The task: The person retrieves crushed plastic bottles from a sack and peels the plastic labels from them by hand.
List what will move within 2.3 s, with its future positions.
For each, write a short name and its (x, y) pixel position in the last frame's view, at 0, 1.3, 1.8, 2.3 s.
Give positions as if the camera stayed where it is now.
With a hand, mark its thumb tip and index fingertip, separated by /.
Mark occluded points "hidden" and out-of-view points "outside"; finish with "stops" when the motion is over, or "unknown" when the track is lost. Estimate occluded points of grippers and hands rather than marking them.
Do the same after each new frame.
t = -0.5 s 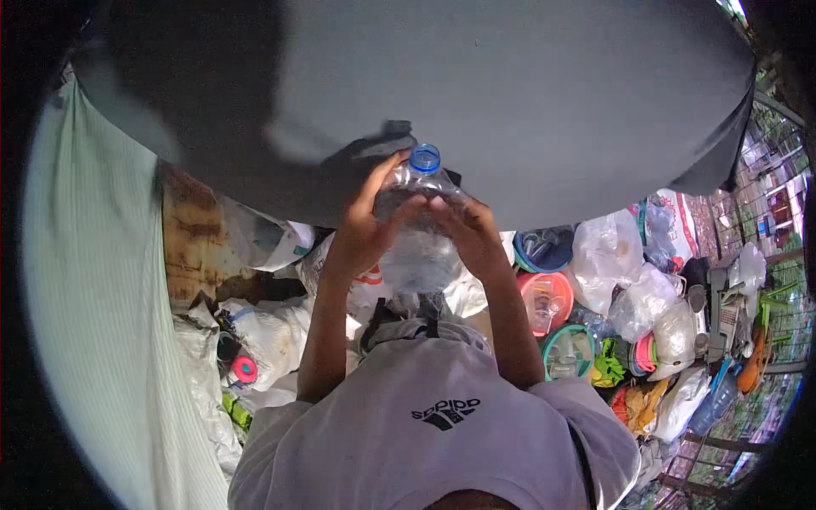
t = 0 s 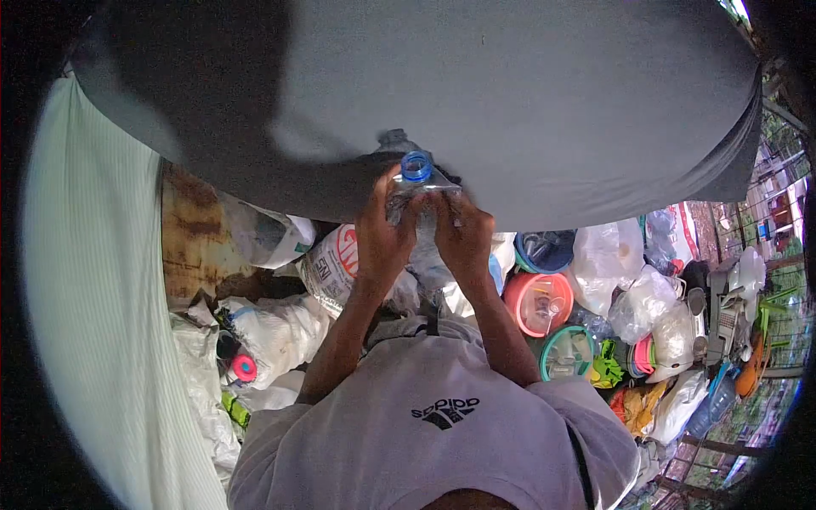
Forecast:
clear plastic bottle with blue neck: (425, 227) (421, 169) (399, 136) (437, 112)
left hand: (424, 196)/(399, 167) (413, 188)/(413, 173) (387, 162)/(387, 143) (427, 194)/(398, 172)
right hand: (436, 197)/(436, 197) (441, 192)/(446, 177) (454, 195)/(461, 170) (461, 195)/(489, 165)

